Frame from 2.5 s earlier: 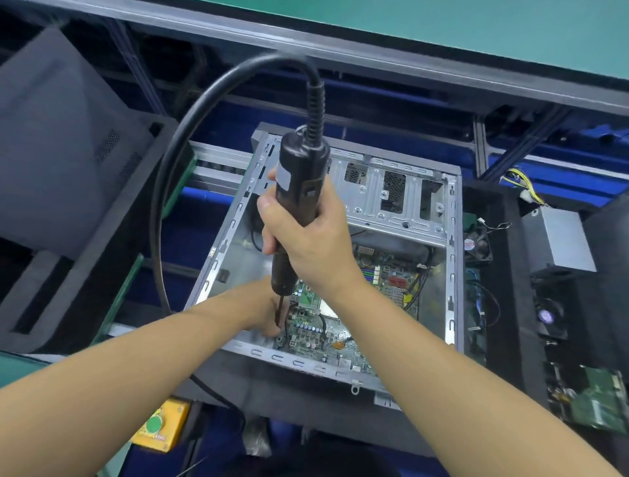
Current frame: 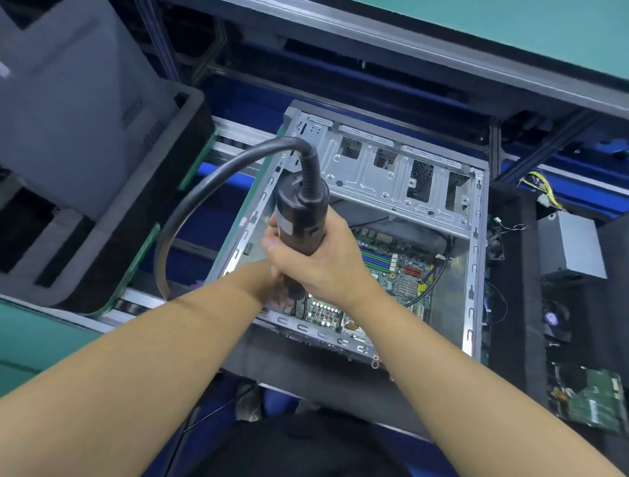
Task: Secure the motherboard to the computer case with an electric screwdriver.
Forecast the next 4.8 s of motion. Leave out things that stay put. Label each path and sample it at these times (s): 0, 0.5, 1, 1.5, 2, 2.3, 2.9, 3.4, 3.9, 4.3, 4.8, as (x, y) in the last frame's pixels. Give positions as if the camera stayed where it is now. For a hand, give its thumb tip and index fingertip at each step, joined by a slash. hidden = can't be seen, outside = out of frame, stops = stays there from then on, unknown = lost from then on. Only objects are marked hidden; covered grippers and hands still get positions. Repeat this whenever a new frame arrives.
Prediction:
black corded electric screwdriver: (301, 232) (320, 191) (344, 138) outside outside outside outside outside outside outside (456, 37)

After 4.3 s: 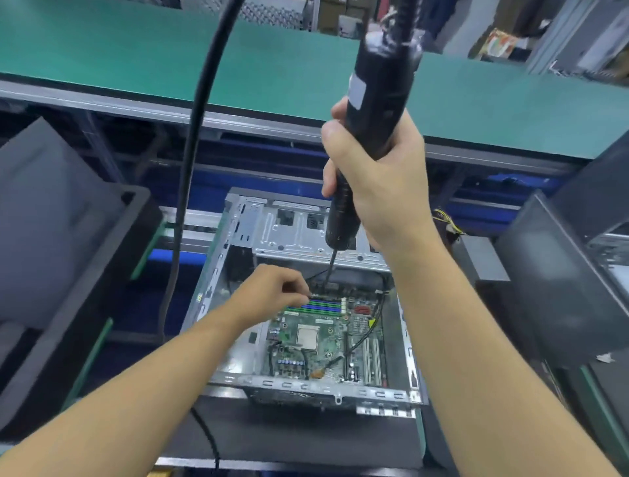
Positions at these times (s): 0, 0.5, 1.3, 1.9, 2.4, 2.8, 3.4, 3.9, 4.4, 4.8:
black corded electric screwdriver: (370, 133) (319, 154) (373, 208) (367, 204) (359, 195) (358, 201) (277, 216) (276, 217) (267, 230) (273, 226)
left hand: (307, 300)/(309, 298) (274, 285)/(271, 281) (329, 342)/(322, 335) (329, 334)/(320, 327) (314, 322)/(309, 322) (306, 324)/(308, 323) (279, 296)/(274, 296) (278, 306)/(270, 305) (267, 313)/(269, 310) (272, 315)/(269, 311)
right hand: (322, 130)/(335, 126) (284, 144)/(297, 146) (345, 203)/(352, 198) (341, 197)/(347, 192) (333, 190)/(337, 184) (331, 197)/(334, 189) (248, 212)/(256, 198) (250, 217)/(260, 203) (246, 240)/(260, 227) (252, 230)/(263, 232)

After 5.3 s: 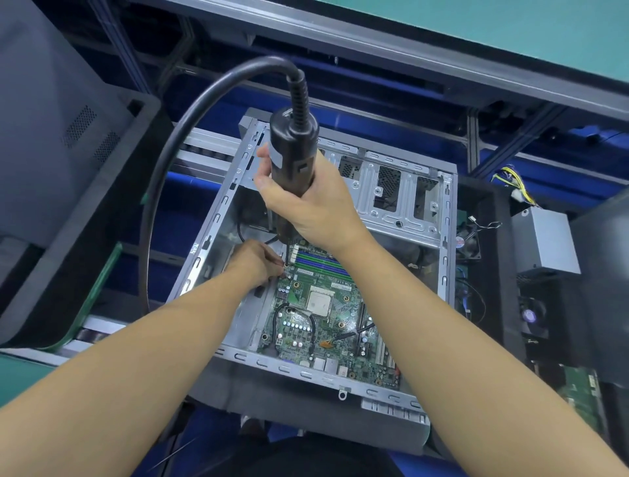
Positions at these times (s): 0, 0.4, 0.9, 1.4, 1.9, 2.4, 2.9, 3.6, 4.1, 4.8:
black corded electric screwdriver: (292, 174) (288, 175) (425, 82) outside outside outside outside outside outside outside
left hand: (284, 271)/(282, 267) (285, 268)/(281, 265) (328, 240)/(307, 257) (549, 335)/(533, 346) (473, 373)/(467, 365) (450, 364)/(447, 362) (441, 377)/(445, 366) (451, 369)/(452, 365) (447, 377)/(446, 363) (512, 353)/(521, 356)
right hand: (261, 181)/(272, 176) (256, 176)/(268, 171) (373, 78)/(404, 56) outside outside outside outside (626, 318)/outside outside outside

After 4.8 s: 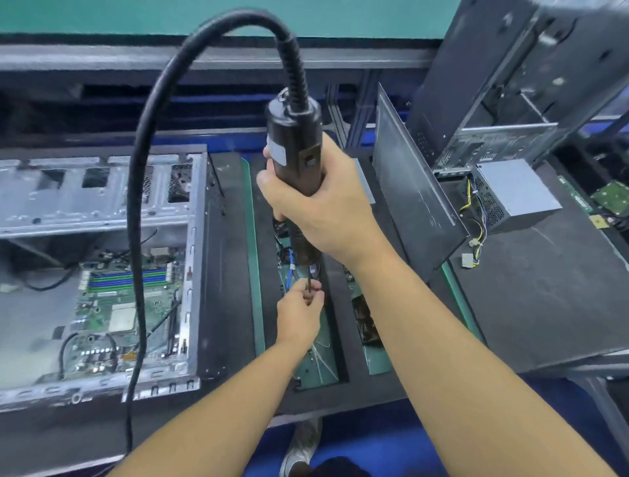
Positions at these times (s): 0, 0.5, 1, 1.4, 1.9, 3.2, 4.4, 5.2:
black corded electric screwdriver: (299, 177) outside outside outside (39, 64) (93, 115) (91, 180) (82, 182)
left hand: (318, 291)/(322, 290) (177, 238)/(177, 238) (92, 264)/(93, 262) (132, 263)/(128, 257) (158, 256)/(155, 250) (171, 276)/(173, 262) (177, 285)/(174, 275) (167, 292)/(173, 273)
right hand: (265, 177)/(277, 167) outside outside outside outside (46, 102)/(76, 105) (53, 181)/(67, 162) (43, 188)/(59, 173)

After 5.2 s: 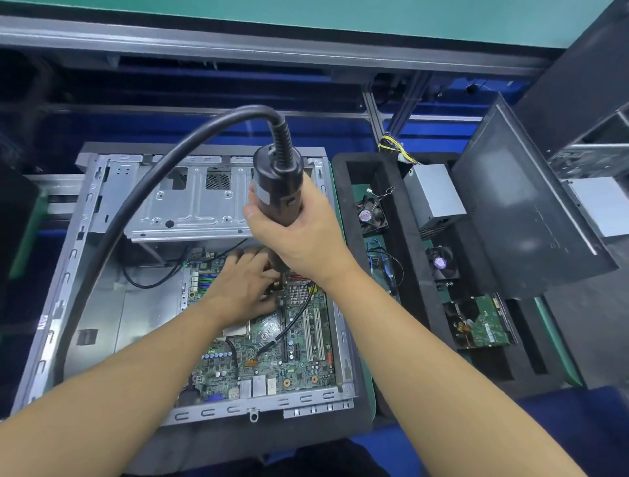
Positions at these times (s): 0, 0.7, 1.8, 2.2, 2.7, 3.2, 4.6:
black corded electric screwdriver: (280, 203) (291, 205) (517, 169) (557, 237) (532, 247) (528, 249) outside
left hand: (277, 298)/(279, 277) (266, 298)/(269, 267) (389, 260)/(389, 266) (411, 288)/(421, 292) (379, 323)/(379, 329) (383, 332)/(387, 334) (298, 246)/(298, 254)
right hand: (246, 207)/(258, 191) (259, 213)/(265, 211) (468, 143)/(478, 127) (537, 227)/(533, 219) (517, 244)/(512, 236) (511, 245)/(509, 238) outside

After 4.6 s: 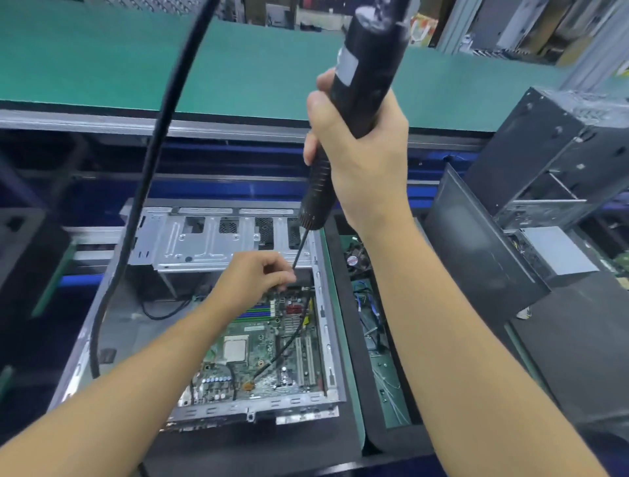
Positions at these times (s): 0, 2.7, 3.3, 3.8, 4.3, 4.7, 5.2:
black corded electric screwdriver: (351, 113) (299, 295) (299, 306) (299, 310) (300, 313) stops
left hand: (291, 274)/(291, 279) (286, 398)/(292, 399) (282, 382)/(296, 368) unknown
right hand: (314, 104)/(322, 101) (271, 296)/(273, 283) (266, 311)/(270, 296) unknown

